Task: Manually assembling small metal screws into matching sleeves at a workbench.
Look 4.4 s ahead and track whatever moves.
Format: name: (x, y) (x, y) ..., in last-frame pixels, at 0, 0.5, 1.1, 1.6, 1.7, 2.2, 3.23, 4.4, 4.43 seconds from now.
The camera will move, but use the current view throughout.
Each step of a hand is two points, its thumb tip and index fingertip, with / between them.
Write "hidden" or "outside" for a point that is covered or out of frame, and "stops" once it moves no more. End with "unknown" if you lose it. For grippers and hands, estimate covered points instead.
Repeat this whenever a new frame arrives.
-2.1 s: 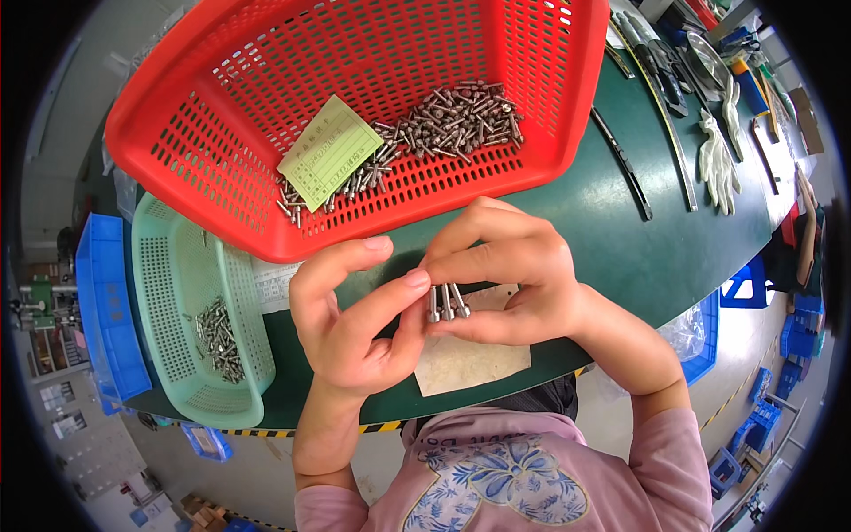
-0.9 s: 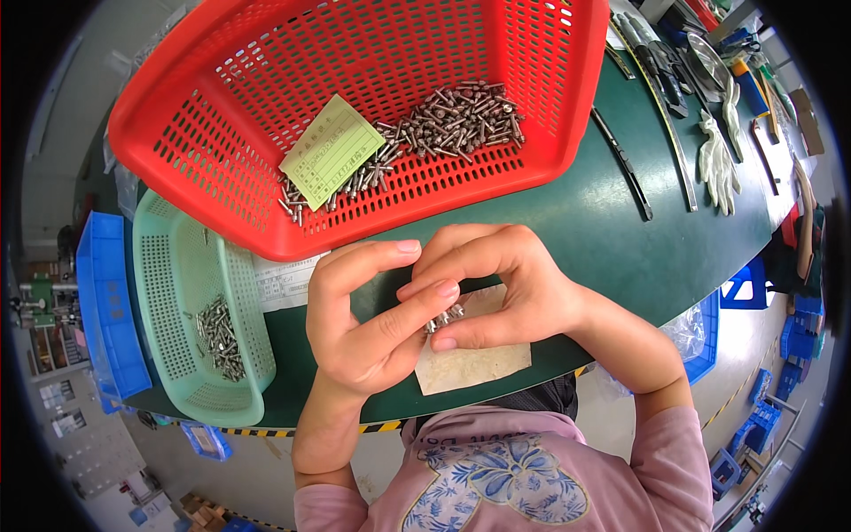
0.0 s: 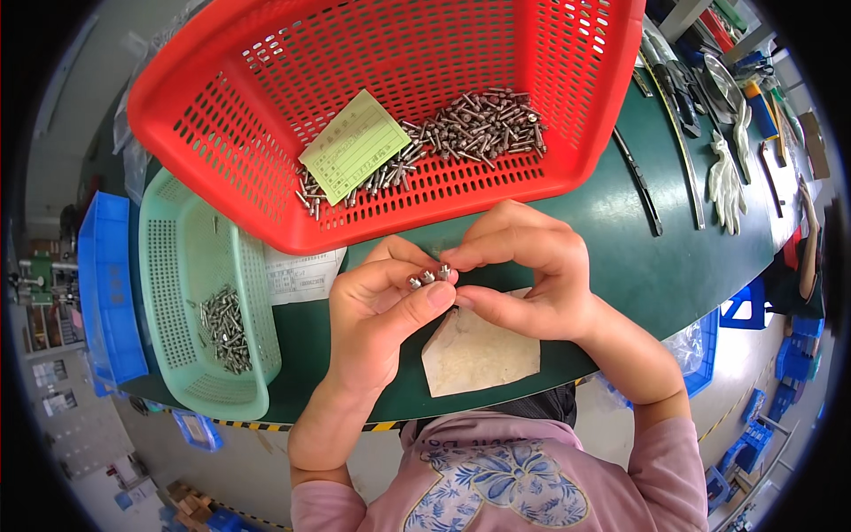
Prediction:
bunch of three metal screws: (431, 277) (434, 277) (443, 287) (444, 290) (443, 289) (441, 269) (392, 332) (443, 319) (443, 320)
left hand: (443, 293)/(440, 289) (447, 294)/(444, 292) (459, 297)/(451, 285) (459, 297)/(451, 285) (459, 297)/(451, 283) (441, 276)/(474, 265) (410, 348)/(433, 334) (444, 330)/(474, 336) (444, 333)/(473, 340)
right hand: (460, 296)/(456, 263) (464, 298)/(457, 267) (468, 295)/(458, 268) (470, 293)/(460, 266) (470, 292)/(457, 264) (475, 286)/(466, 252) (474, 269)/(476, 262) (467, 304)/(466, 315) (466, 305)/(466, 317)

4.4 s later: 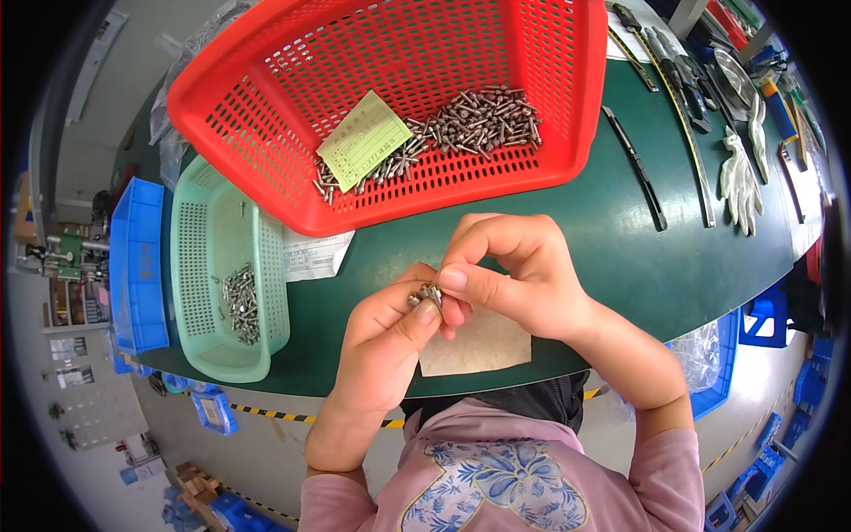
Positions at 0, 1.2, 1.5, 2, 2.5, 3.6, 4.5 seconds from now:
bunch of three metal screws: (427, 295) (450, 299) (450, 304) (454, 307) (464, 296) hidden hidden
left hand: (426, 307)/(456, 318) (421, 304)/(460, 302) (417, 307)/(461, 303) (420, 307)/(464, 300) (427, 299)/(470, 289) (402, 196)/(395, 165) (415, 150)/(410, 150)
right hand: (444, 279)/(447, 293) (445, 277)/(454, 272) (447, 284)/(460, 279) (447, 283)/(459, 281) (454, 268)/(464, 276) (436, 270)/(434, 257) (430, 296)/(445, 293)

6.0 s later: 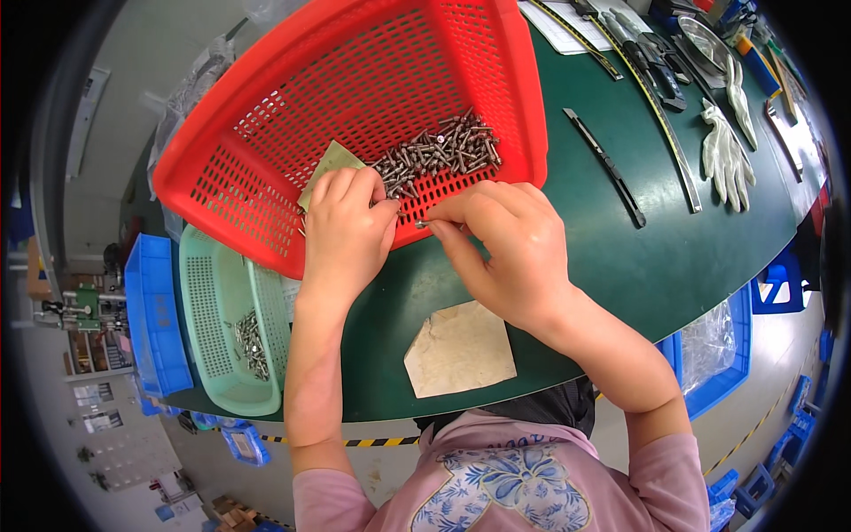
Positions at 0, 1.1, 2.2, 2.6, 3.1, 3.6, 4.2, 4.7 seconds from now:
bunch of three metal screws: hidden (415, 272) (421, 292) (427, 293) (430, 298) (432, 297) (433, 308) (435, 307)
left hand: (386, 215)/(393, 201) (418, 280)/(407, 271) (417, 292)/(407, 301) (415, 296)/(430, 294) (429, 301)/(442, 296) (397, 279)/(433, 287) (402, 308)/(434, 307) (402, 308)/(389, 286)
right hand: (444, 226)/(451, 221) (427, 270)/(424, 259) (434, 306)/(417, 273) (436, 303)/(416, 275) (436, 313)/(410, 277) (425, 318)/(411, 272) (420, 323)/(411, 279) (421, 327)/(413, 282)

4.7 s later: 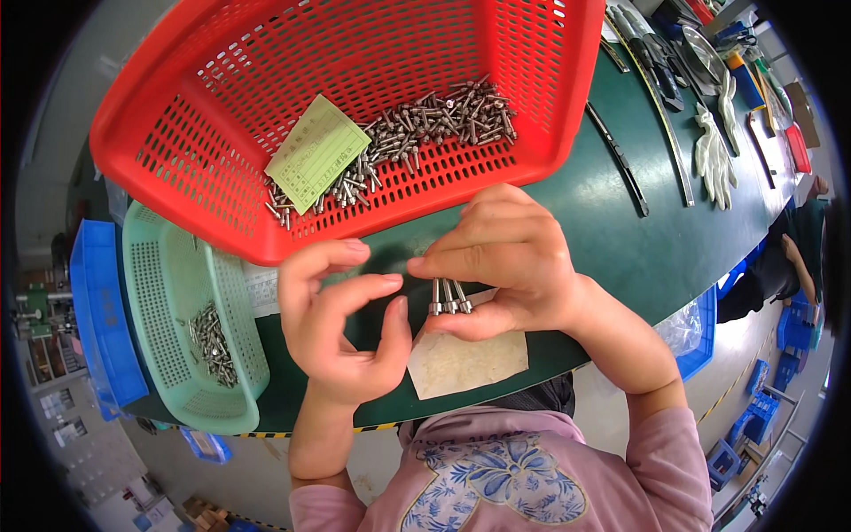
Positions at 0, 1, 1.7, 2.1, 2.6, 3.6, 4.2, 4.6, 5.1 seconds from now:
bunch of three metal screws: (448, 298) (446, 339) (441, 333) (447, 311) (432, 308) (434, 316) (438, 321) (441, 324) (457, 337)
left hand: (402, 298)/(394, 274) (453, 331)/(453, 315) (439, 322)/(449, 302) (376, 297)/(370, 263) (437, 328)/(456, 301) (449, 325)/(467, 306) unknown
right hand: (430, 321)/(424, 269) (430, 365)/(408, 319) (432, 359)/(413, 319) (434, 339)/(413, 287) (427, 321)/(404, 280) (428, 313)/(413, 265) unknown

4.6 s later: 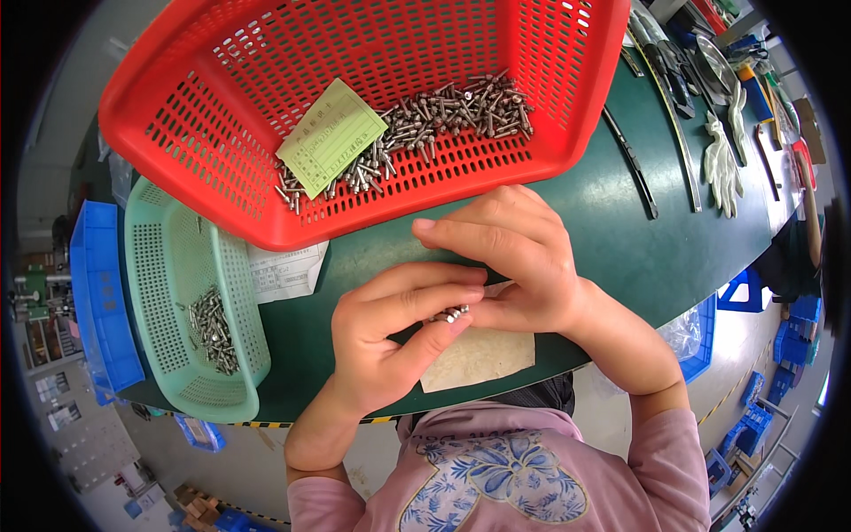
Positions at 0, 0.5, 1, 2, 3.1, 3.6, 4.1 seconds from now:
bunch of three metal screws: (452, 314) (467, 328) (468, 330) (435, 279) (435, 290) (436, 289) (436, 276)
left hand: (462, 315)/(476, 290) (454, 315)/(482, 286) (452, 307)/(473, 285) (403, 279)/(422, 246) (402, 302)/(433, 263) (401, 301)/(432, 263) (410, 297)/(432, 254)
right hand: (442, 305)/(430, 233) (453, 294)/(429, 223) (453, 278)/(431, 221) (451, 299)/(447, 315) (448, 305)/(448, 302) (447, 304)/(448, 306) (451, 297)/(444, 301)

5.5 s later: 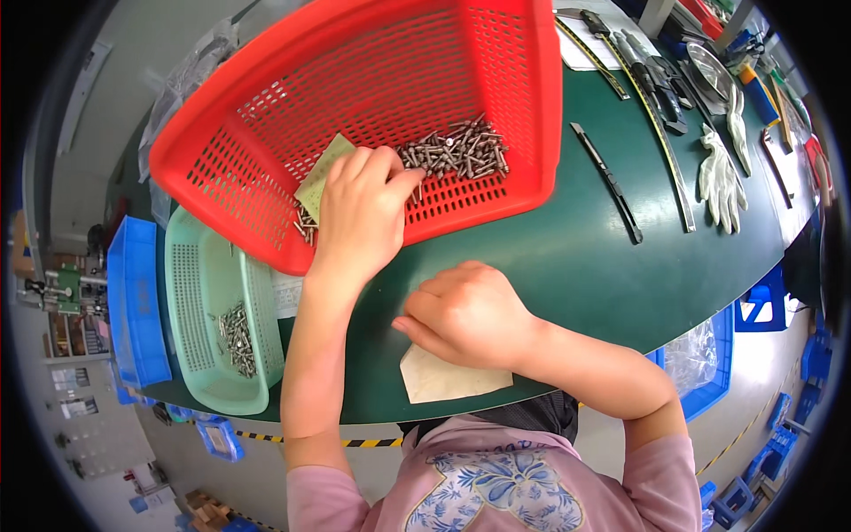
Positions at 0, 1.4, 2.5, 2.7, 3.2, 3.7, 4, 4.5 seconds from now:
bunch of three metal screws: hidden (417, 205) (436, 297) (434, 295) (435, 295) (434, 337) stops
left hand: (407, 192)/(414, 176) (408, 196)/(410, 189) (426, 292)/(434, 275) (420, 285)/(424, 258) (392, 291)/(397, 270) (437, 323)/(442, 307) (430, 323)/(438, 308) (424, 323)/(437, 306)
right hand: (405, 325)/(431, 319) (422, 291)/(431, 286) (438, 313)/(420, 275) (435, 310)/(423, 273) (436, 314)/(428, 278) (429, 349)/(415, 316) (429, 357)/(415, 317) (429, 348)/(412, 312)

